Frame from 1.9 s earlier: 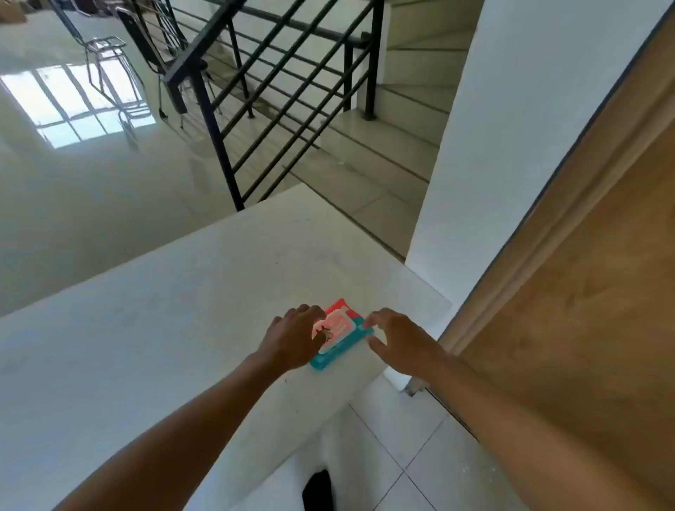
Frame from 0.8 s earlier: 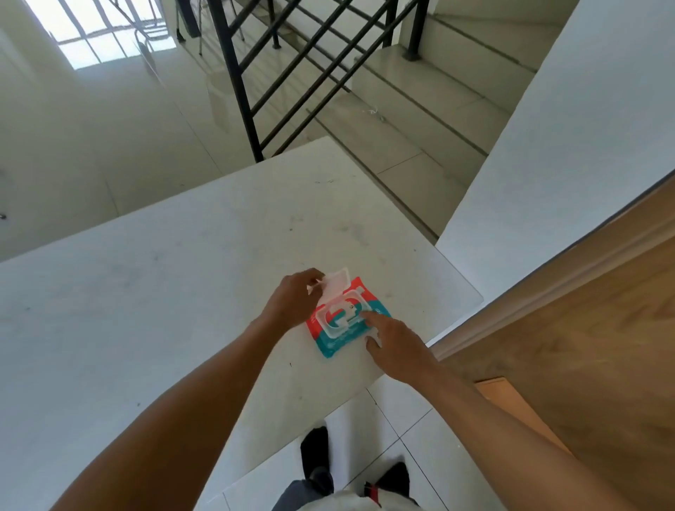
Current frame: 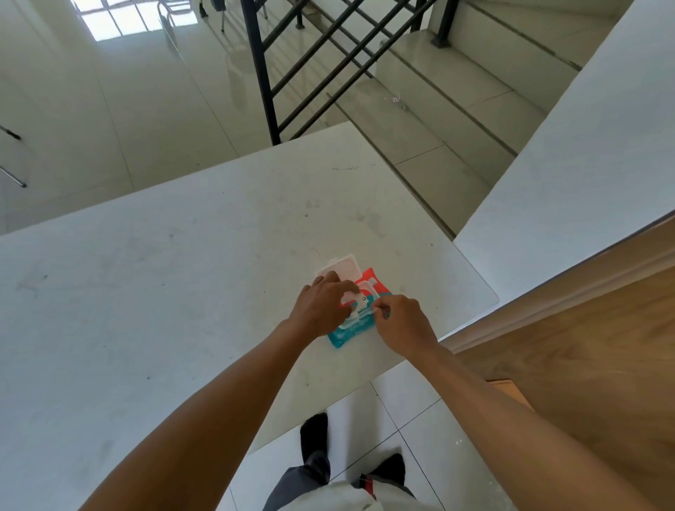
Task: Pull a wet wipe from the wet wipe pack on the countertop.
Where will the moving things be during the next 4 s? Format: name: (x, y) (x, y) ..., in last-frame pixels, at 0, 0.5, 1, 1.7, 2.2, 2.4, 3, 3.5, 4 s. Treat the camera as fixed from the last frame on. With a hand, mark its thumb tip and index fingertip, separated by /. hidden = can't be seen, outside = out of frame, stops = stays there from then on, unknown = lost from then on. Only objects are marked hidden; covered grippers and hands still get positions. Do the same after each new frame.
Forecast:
white wet wipe: hidden hidden (347, 301) (376, 285) (379, 299) (377, 313) (381, 325) (401, 318) (482, 311)
left hand: (354, 303)/(358, 284) (350, 299)/(350, 294) (344, 308)/(340, 296) (345, 307)/(340, 295) (347, 326)/(355, 299) (348, 319)/(357, 294) (351, 323)/(358, 297) (382, 309)/(378, 300) (487, 299)/(479, 308)
right hand: (370, 307)/(374, 305) (367, 297)/(370, 296) (349, 296)/(352, 296) (384, 281)/(382, 275) (388, 288)/(381, 285) (383, 299)/(371, 294) (382, 304)/(378, 307) (409, 304)/(403, 306) (500, 306)/(488, 292)

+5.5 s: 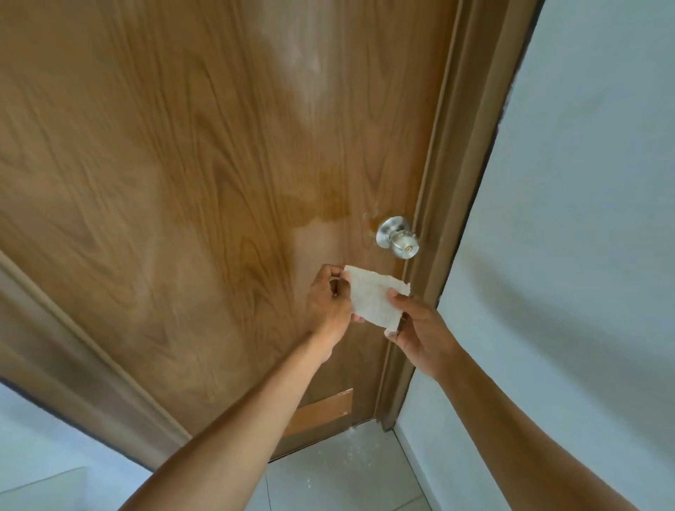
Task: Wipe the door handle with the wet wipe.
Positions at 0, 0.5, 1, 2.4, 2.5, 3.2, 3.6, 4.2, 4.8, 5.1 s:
white wet wipe: (376, 297) (398, 300) (422, 272) (402, 260) (408, 266) (396, 233) (410, 240) (407, 240) (406, 242) (410, 248)
left hand: (345, 271)/(350, 279) (391, 274)/(395, 275) (395, 248)/(398, 245) (398, 239)/(397, 237) (399, 238)/(397, 237) (384, 231)/(380, 234) (402, 240)/(403, 225) (406, 246)/(402, 229) (399, 244)/(402, 232) (408, 240)/(411, 230)
right hand: (385, 294)/(381, 284) (424, 272)/(395, 270) (422, 261)/(421, 255) (407, 254)/(409, 249) (415, 257)/(415, 253) (398, 255)/(391, 239) (403, 239)/(413, 231) (424, 255)/(426, 247) (428, 246)/(427, 237) (411, 239)/(414, 227)

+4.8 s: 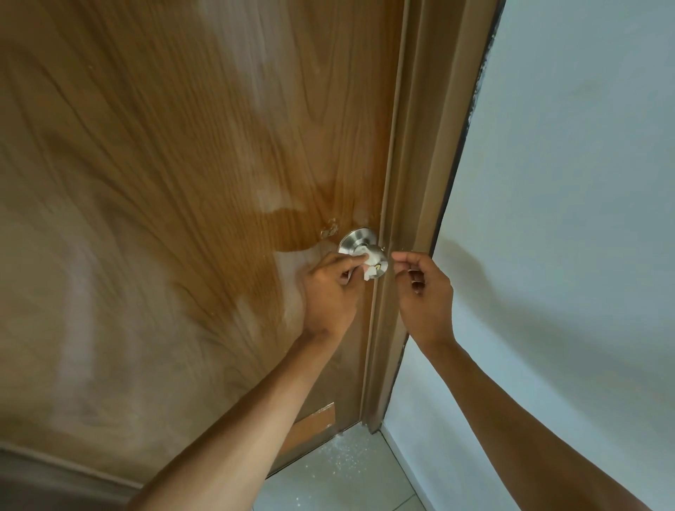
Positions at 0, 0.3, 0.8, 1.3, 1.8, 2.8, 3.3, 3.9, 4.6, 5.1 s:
white wet wipe: (371, 262) (376, 271) (376, 264) (370, 259) (371, 252) (364, 232) (380, 230) (379, 245) (379, 252) (384, 271)
left hand: (363, 266)/(365, 251) (373, 262)/(374, 250) (366, 257)/(368, 244) (369, 264)/(364, 243) (356, 263)/(357, 240) (344, 263)/(342, 251) (346, 262)/(343, 250) (343, 260)/(355, 246) (344, 259)/(362, 248) (347, 259)/(362, 247)
right hand: (397, 265)/(394, 254) (376, 263)/(378, 245) (380, 266)/(379, 251) (365, 247)/(363, 240) (370, 242)/(368, 237) (352, 224)/(351, 226) (369, 222)/(366, 224) (372, 246)/(368, 237) (378, 257)/(375, 243) (383, 266)/(382, 250)

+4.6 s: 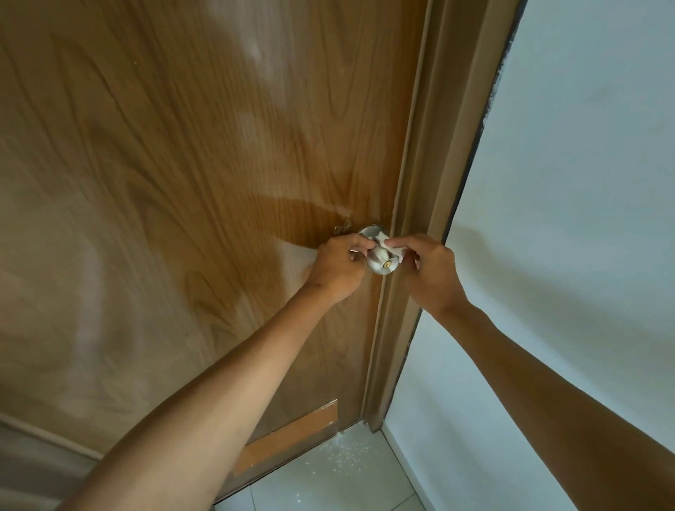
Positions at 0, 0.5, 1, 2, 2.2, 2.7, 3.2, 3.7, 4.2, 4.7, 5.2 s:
white wet wipe: (392, 249) (395, 267) (389, 279) (382, 275) (366, 272) (364, 266) (383, 240) (384, 249) (394, 245) (385, 254) (384, 277)
left hand: (358, 255)/(375, 245) (360, 254)/(375, 244) (365, 265)/(376, 245) (380, 274)/(387, 270) (367, 271)/(373, 267) (363, 263)/(371, 264) (382, 245)/(384, 233) (383, 249)/(384, 234) (393, 243)/(398, 236) (387, 264)/(373, 215) (372, 250)/(378, 237)
right hand: (391, 253)/(388, 240) (394, 263)/(394, 248) (391, 282)/(390, 263) (391, 268)/(404, 245) (386, 261)/(391, 239) (388, 266)/(393, 243) (395, 269)/(393, 245) (394, 269)/(393, 245) (410, 261)/(413, 236) (377, 236)/(374, 229) (384, 269)/(385, 266)

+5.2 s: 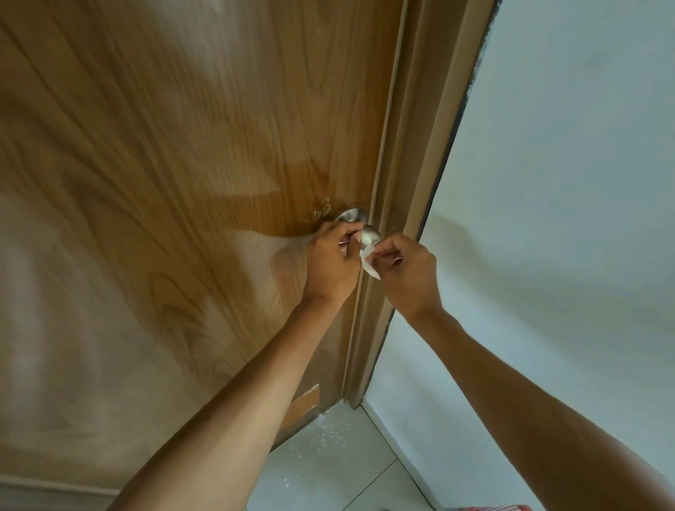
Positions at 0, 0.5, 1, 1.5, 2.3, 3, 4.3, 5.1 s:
white wet wipe: (369, 261) (370, 264) (365, 263) (370, 224) (357, 219) (377, 226) (351, 229) (345, 236)
left hand: (356, 234)/(360, 220) (356, 233)/(361, 225) (357, 237)/(360, 229) (362, 233)/(361, 239) (361, 235)/(358, 237) (362, 234)/(364, 242) (353, 232)/(357, 232) (356, 238)/(361, 235)
right hand: (369, 253)/(370, 250) (374, 257)/(373, 253) (367, 260)/(369, 259) (373, 235)/(369, 219) (371, 222)/(361, 218) (383, 219)/(369, 225) (378, 247)/(375, 222) (381, 246)/(374, 226)

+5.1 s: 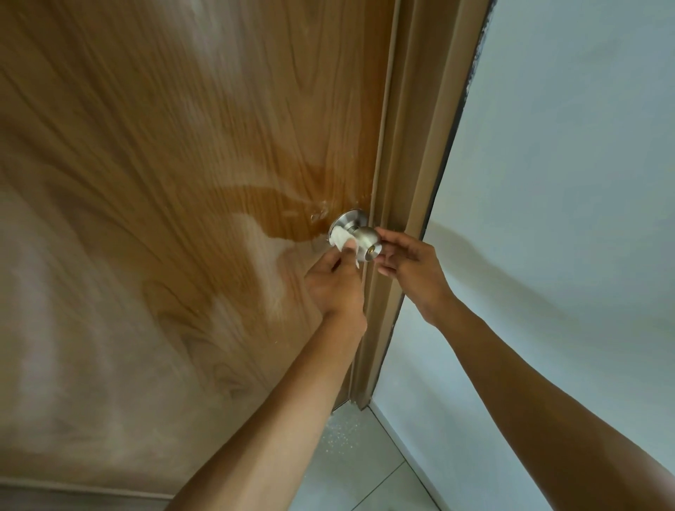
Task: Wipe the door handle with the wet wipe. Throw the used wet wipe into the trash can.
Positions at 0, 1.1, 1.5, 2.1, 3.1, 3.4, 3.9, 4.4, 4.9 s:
white wet wipe: (342, 239) (380, 248) (374, 244) (368, 245) (379, 257) (359, 271) (348, 265) (384, 303) (534, 401)
left hand: (354, 242)/(358, 239) (363, 248)/(353, 231) (363, 245)/(354, 230) (358, 238)/(362, 242) (358, 240)/(362, 247) (354, 245)/(354, 244) (334, 250)/(329, 237) (378, 291)/(385, 286) (529, 402)/(527, 383)
right hand: (380, 249)/(373, 228) (383, 238)/(379, 230) (377, 235)/(374, 221) (369, 257)/(392, 222) (383, 246)/(365, 241) (355, 267)/(348, 251) (357, 271)/(351, 261) (386, 313)/(387, 287) (547, 394)/(534, 391)

